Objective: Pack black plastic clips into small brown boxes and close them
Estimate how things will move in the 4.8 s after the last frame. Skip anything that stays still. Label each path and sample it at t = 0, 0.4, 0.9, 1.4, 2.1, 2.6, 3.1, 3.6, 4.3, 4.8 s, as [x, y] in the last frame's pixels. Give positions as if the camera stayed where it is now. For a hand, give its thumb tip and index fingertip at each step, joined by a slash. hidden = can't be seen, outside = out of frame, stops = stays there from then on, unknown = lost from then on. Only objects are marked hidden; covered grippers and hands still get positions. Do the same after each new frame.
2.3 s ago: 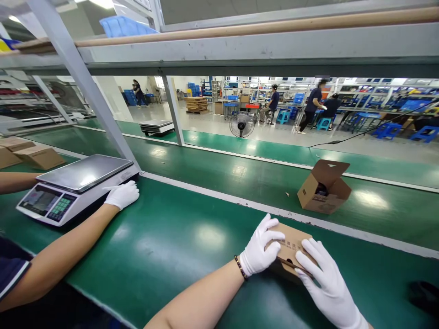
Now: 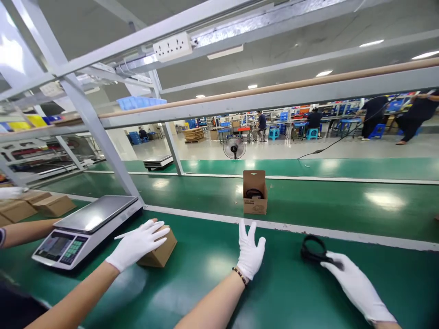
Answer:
small brown cardboard box: [254, 195] [247, 194] [263, 233] [275, 241] [280, 261] [280, 267] [278, 263] [279, 261] [276, 257] [228, 241]
black plastic ring clip: [316, 249] [312, 253] [340, 263] [265, 245] [273, 266] hidden hidden hidden hidden hidden
left hand: [260, 237]/[253, 222] [240, 203]/[237, 198] [251, 243]/[249, 247] [253, 246]/[252, 225] [271, 256]/[263, 231] [288, 290]/[275, 254] [279, 279]/[275, 250] [273, 267]/[268, 239] [268, 261]/[265, 236] [247, 247]/[254, 243]
right hand: [325, 257]/[326, 254] [322, 264]/[307, 250] [336, 270]/[329, 261] [267, 254]/[265, 243] unknown

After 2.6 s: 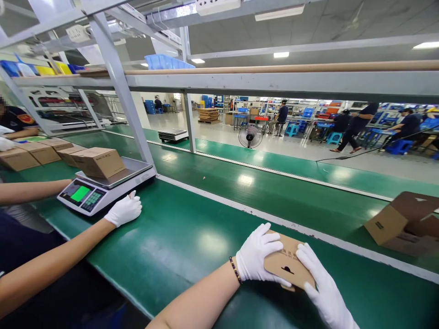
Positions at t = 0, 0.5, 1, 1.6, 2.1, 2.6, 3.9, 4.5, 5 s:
small brown cardboard box: [288, 262] [291, 257] [290, 255] [290, 251] [272, 233] [111, 162] stops
small brown cardboard box: [405, 227] [405, 227] [405, 227] [405, 227] [405, 227] [405, 227] [294, 235] [286, 239] [290, 247]
black plastic ring clip: hidden hidden hidden hidden outside [412, 316] hidden [284, 234] [283, 253]
left hand: [289, 284]/[282, 249] [285, 272]/[284, 245] [276, 259]/[276, 232] [272, 252]/[274, 229] [254, 235]/[260, 233] [271, 232]/[273, 222] [274, 242]/[269, 244] [271, 247]/[264, 219] [264, 235]/[265, 220]
right hand: [299, 282]/[297, 252] [303, 276]/[302, 260] [290, 279]/[287, 267] [286, 260]/[303, 243] [349, 291]/[343, 280] [363, 294]/[378, 298] [356, 300]/[343, 281] [288, 240]/[286, 231] [322, 235]/[317, 223]

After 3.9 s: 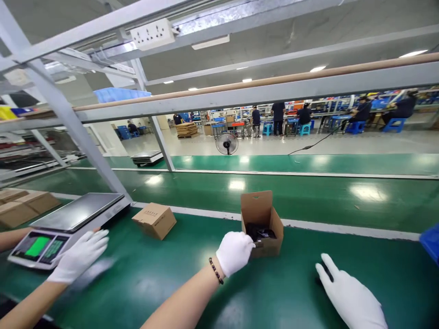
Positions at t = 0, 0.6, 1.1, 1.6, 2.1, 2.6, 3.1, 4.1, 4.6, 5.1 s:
small brown cardboard box: [263, 230] [208, 249] [215, 252] [230, 258] [228, 264] [228, 259] [237, 259] [246, 260] [193, 248] hidden
black plastic ring clip: hidden [253, 233] [252, 251] [259, 252] hidden hidden hidden hidden hidden hidden
left hand: [251, 242]/[249, 245] [243, 248]/[239, 223] [238, 239]/[241, 223] [255, 247]/[247, 221] [267, 276]/[255, 239] [260, 275]/[256, 238] [255, 260]/[254, 237] [237, 240]/[238, 221] [203, 238]/[203, 232] [231, 255]/[228, 239]
right hand: [331, 275]/[321, 260] [259, 237]/[260, 228] [286, 223]/[284, 213] unknown

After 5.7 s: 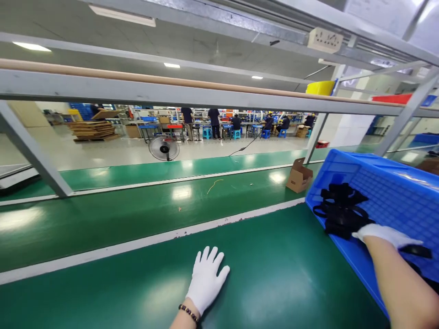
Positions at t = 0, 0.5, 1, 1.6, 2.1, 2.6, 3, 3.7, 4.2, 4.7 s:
small brown cardboard box: [299, 177] [299, 177] [299, 177] [299, 177] [299, 177] [299, 177] [299, 177] [299, 177] [299, 177] [234, 191]
black plastic ring clip: hidden hidden hidden [246, 260] [246, 260] [236, 262] [228, 263] [227, 253] [238, 180] [232, 191]
bunch of black plastic clips: hidden hidden [311, 224] [245, 263] hidden hidden hidden hidden hidden hidden
left hand: [226, 268]/[222, 255] [224, 264]/[224, 255] [224, 263]/[223, 254] [206, 258]/[211, 243] [214, 254]/[218, 247] [227, 262]/[234, 261] [224, 253]/[225, 244] [216, 250]/[217, 253] [219, 252]/[225, 252] [220, 250]/[227, 257]

